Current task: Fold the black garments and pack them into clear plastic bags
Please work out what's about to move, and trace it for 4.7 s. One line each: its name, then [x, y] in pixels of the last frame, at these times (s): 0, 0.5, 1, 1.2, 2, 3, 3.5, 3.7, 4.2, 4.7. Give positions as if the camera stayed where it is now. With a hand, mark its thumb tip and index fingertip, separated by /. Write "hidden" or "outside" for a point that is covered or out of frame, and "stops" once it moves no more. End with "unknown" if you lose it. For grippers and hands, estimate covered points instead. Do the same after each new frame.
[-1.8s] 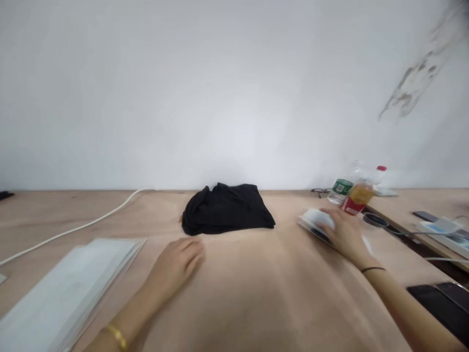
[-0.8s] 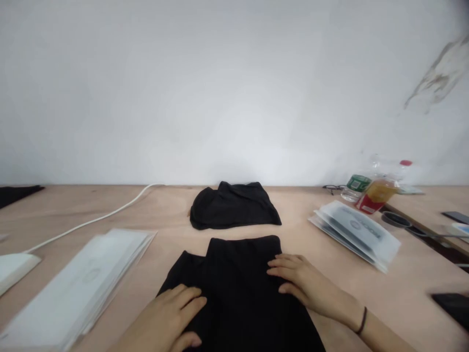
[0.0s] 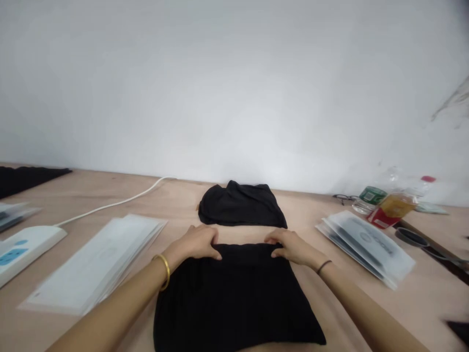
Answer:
black fabric garment: [234, 293] [247, 287] [235, 286] [230, 275] [244, 267] [271, 278] [279, 272] [280, 274] [278, 257] [255, 268]
frosted ROCKBROS zip bag: [99, 261] [99, 261] [99, 261] [99, 261] [99, 261] [99, 261] [101, 257] [99, 259] [206, 248] [222, 254]
left hand: [220, 252]/[217, 243] [213, 340]/[220, 307] [187, 264]/[180, 262] [175, 246]/[170, 255] [207, 261]/[209, 257] [154, 246]/[152, 241] [123, 253]/[119, 264] [120, 255]/[117, 270] [218, 258]/[221, 259] [238, 257]/[240, 262]
right hand: [274, 248]/[268, 244] [301, 288]/[301, 287] [231, 318]/[230, 262] [209, 321]/[212, 263] [224, 301]/[226, 257] [276, 267]/[269, 259] [284, 260]/[279, 250] [285, 260]/[280, 251] [286, 246]/[278, 240] [241, 322]/[235, 269]

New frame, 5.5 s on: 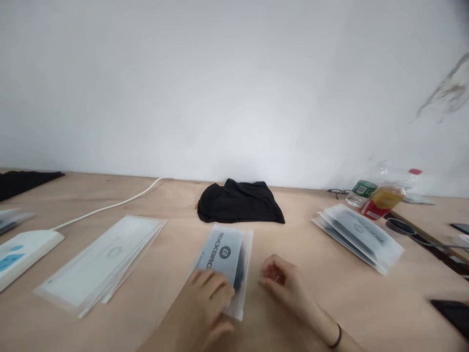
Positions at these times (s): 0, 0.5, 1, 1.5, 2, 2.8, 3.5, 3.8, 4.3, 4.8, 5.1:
black fabric garment: [224, 266] [226, 278] [234, 296] [339, 240] hidden hidden hidden hidden hidden hidden hidden
frosted ROCKBROS zip bag: [221, 267] [226, 278] [232, 295] [339, 239] stops
black fabric garment: [240, 202] [240, 202] [240, 202] [240, 202] [244, 195] [236, 270] [234, 280] [239, 294] [227, 272] [241, 268] [254, 265]
left hand: [231, 308]/[232, 300] [212, 325]/[214, 335] [229, 341]/[247, 302] [211, 263]/[217, 256] [209, 211]/[219, 213] [219, 220]/[218, 216] [217, 241]/[215, 235] [205, 338]/[203, 311] [194, 252]/[187, 246] [201, 246]/[204, 239] [225, 274]/[229, 261]
right hand: [262, 281]/[263, 276] [269, 263]/[265, 265] [237, 277]/[232, 258] [342, 216]/[343, 207] [285, 209]/[280, 212] [267, 219]/[264, 221] [275, 241]/[275, 241] [300, 301]/[300, 303] [241, 286]/[245, 246] [211, 291]/[216, 245] [243, 303]/[239, 256]

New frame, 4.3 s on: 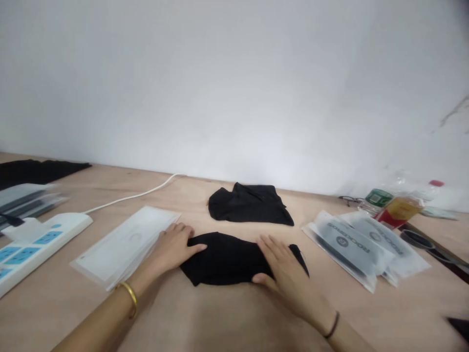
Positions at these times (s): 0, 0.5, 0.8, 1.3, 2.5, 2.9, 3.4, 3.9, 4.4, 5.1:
black fabric garment: [240, 260] [254, 259] [265, 258] [259, 255] [290, 271] [291, 270] [273, 266] [265, 264] [242, 261] [238, 265]
frosted ROCKBROS zip bag: [126, 244] [126, 244] [126, 244] [126, 244] hidden [139, 233] [231, 257] [225, 259] [237, 261] [233, 264]
left hand: [206, 242]/[199, 237] [215, 236]/[217, 231] [235, 265]/[239, 254] [258, 273]/[264, 263] unknown
right hand: [250, 277]/[254, 241] [222, 278]/[227, 238] [251, 293]/[248, 250] [290, 239]/[288, 238] [291, 259]/[283, 251] [292, 256]/[285, 248] [275, 287]/[270, 252] [267, 280]/[260, 257] [269, 279]/[265, 272] [249, 310]/[248, 316]

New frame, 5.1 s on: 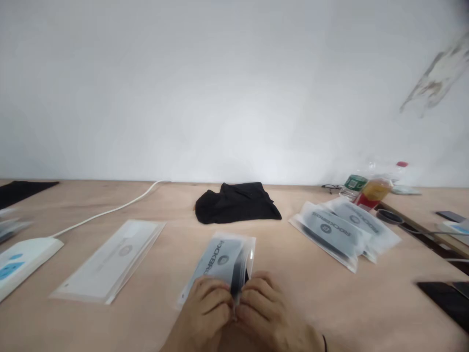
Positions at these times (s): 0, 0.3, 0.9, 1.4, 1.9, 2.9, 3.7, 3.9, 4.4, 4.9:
black fabric garment: [222, 271] [224, 280] [245, 301] [318, 220] hidden hidden hidden hidden hidden hidden
frosted ROCKBROS zip bag: [218, 271] [221, 279] [243, 300] [318, 219] [316, 226] stops
black fabric garment: [237, 203] [237, 203] [237, 203] [237, 203] [228, 237] [227, 264] [229, 269] [228, 269] [243, 263] [240, 267]
left hand: [229, 307]/[238, 325] [215, 324]/[219, 338] [231, 332]/[250, 306] [225, 245]/[227, 231] [211, 279]/[217, 251] [217, 229]/[216, 223] [201, 275]/[204, 245] [188, 252]/[180, 252] [216, 276]/[215, 246] [202, 250]/[195, 258]
right hand: [237, 316]/[238, 321] [259, 280]/[258, 288] [242, 278]/[236, 267] [308, 231]/[307, 217] [266, 253]/[265, 245] [262, 232]/[258, 226] [259, 297]/[254, 257] [223, 294]/[226, 249] [229, 278]/[226, 246] [221, 304]/[221, 260]

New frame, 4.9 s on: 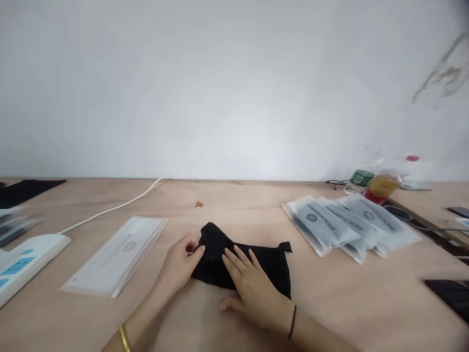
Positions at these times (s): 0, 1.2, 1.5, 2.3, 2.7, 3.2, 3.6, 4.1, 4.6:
black fabric garment: [242, 264] [261, 258] [257, 258] [233, 252] [227, 254] [229, 256] [231, 283] [271, 267] [272, 271]
frosted ROCKBROS zip bag: [119, 255] [217, 259] [218, 252] [226, 251] [221, 254] [223, 257] [229, 282] [270, 268] [269, 271]
left hand: [204, 246]/[198, 254] [245, 259]/[248, 260] [238, 252]/[239, 257] [242, 268]/[238, 269] [237, 284]/[247, 292] [230, 291]/[241, 303] [225, 350]/[235, 287] [222, 315]/[229, 277] [219, 293]/[223, 270]
right hand: [223, 300]/[223, 256] [275, 244]/[273, 225] [255, 316]/[240, 263] [252, 258]/[251, 239] [253, 272]/[243, 274] [246, 288]/[248, 294] [256, 300]/[247, 256] [275, 243]/[278, 243] [267, 266]/[266, 263]

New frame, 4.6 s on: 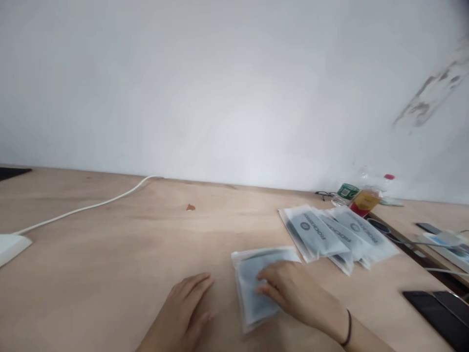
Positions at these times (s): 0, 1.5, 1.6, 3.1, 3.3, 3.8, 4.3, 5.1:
black fabric garment: hidden hidden hidden hidden [314, 243] [259, 339] [213, 343] [232, 289]
frosted ROCKBROS zip bag: [311, 233] [311, 233] [311, 233] [311, 233] [313, 243] [262, 340] [213, 340] [226, 302]
black fabric garment: [265, 284] [238, 267] [247, 274] [237, 207] [233, 228] stops
frosted ROCKBROS zip bag: [265, 284] [154, 286] [100, 307] [85, 297] stops
left hand: [208, 309]/[215, 282] [148, 269]/[148, 263] [141, 269]/[129, 243] [193, 240]/[196, 240] [183, 280]/[190, 273] [224, 305]/[220, 298] [198, 280]/[181, 268] [200, 294]/[201, 281]
right hand: [261, 278]/[260, 275] [251, 250]/[239, 247] [255, 243]/[243, 243] [304, 223]/[298, 209] [307, 278]/[299, 257] [244, 330]/[253, 303] [250, 291]/[254, 298] [249, 275]/[246, 279]

